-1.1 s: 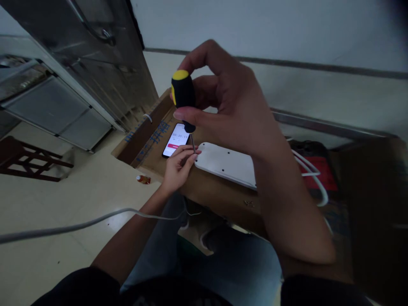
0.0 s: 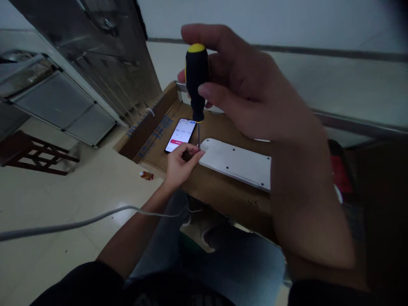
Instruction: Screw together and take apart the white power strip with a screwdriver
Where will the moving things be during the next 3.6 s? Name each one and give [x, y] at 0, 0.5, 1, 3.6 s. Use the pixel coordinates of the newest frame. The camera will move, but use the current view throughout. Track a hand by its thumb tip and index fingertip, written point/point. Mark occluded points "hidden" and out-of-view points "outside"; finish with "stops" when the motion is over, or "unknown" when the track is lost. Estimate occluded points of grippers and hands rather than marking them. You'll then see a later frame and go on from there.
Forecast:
black and yellow screwdriver: [198, 97] [202, 99] [197, 102] [192, 110]
right hand: [208, 95]/[184, 38] [182, 102]/[202, 53] [180, 94]/[187, 59] [236, 26]/[176, 64]

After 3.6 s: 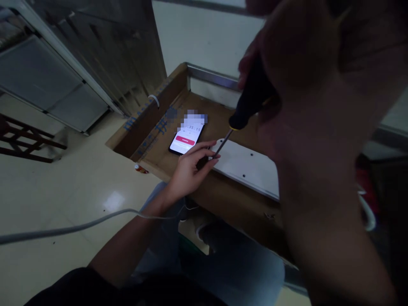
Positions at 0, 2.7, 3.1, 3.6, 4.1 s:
black and yellow screwdriver: [245, 106] [249, 104] [243, 95] [244, 91] [248, 86]
left hand: [216, 160]/[218, 159] [219, 160]/[208, 161] [231, 182]/[221, 145] stops

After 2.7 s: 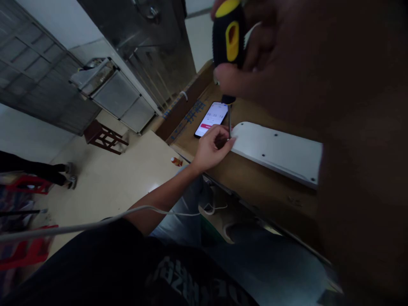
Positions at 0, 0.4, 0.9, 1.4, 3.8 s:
black and yellow screwdriver: [229, 72] [235, 68] [235, 64] [238, 60] hidden
left hand: [235, 139]/[226, 141] [248, 160]/[238, 125] [248, 157]/[238, 126] [248, 157]/[238, 126] [249, 158]/[243, 121]
right hand: [232, 72]/[211, 21] [209, 72]/[218, 41] [221, 64]/[226, 39] [221, 57]/[225, 29] unknown

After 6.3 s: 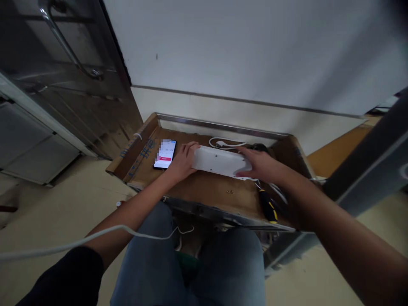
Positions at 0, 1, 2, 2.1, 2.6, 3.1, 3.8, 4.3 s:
left hand: [194, 167]/[200, 148] [208, 176]/[216, 153] [203, 169]/[215, 150] [203, 170]/[215, 151] [203, 172]/[215, 151] [204, 169]/[214, 152] stops
right hand: [238, 172]/[239, 152] [221, 176]/[224, 156] [219, 175]/[219, 151] [222, 178]/[220, 150] [233, 181]/[225, 154] [240, 185]/[233, 159] [239, 181]/[234, 159] [238, 181]/[233, 159]

